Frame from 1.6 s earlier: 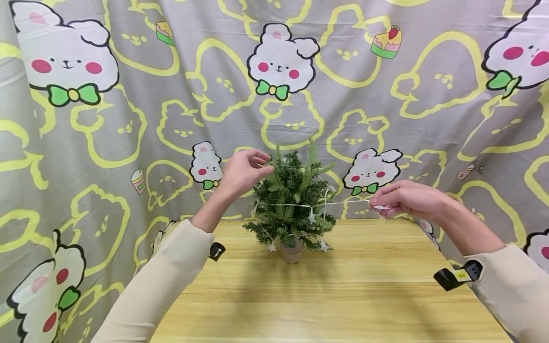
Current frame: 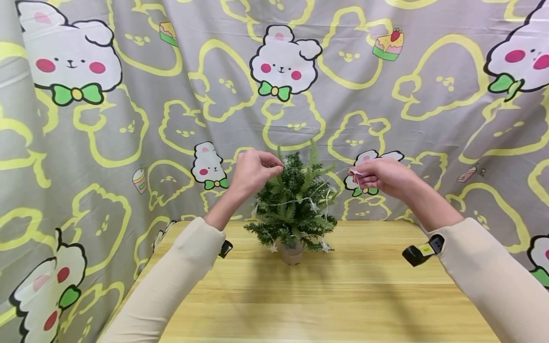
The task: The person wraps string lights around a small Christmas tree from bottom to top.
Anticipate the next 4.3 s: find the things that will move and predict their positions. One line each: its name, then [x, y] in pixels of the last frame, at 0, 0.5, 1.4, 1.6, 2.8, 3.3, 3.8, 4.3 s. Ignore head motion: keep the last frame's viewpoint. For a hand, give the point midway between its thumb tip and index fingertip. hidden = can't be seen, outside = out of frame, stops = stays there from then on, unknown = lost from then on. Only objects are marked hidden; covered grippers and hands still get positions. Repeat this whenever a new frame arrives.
right hand: [352, 171] [338, 161] [319, 157] [314, 158] [297, 164] [300, 164] [301, 167] [306, 166]

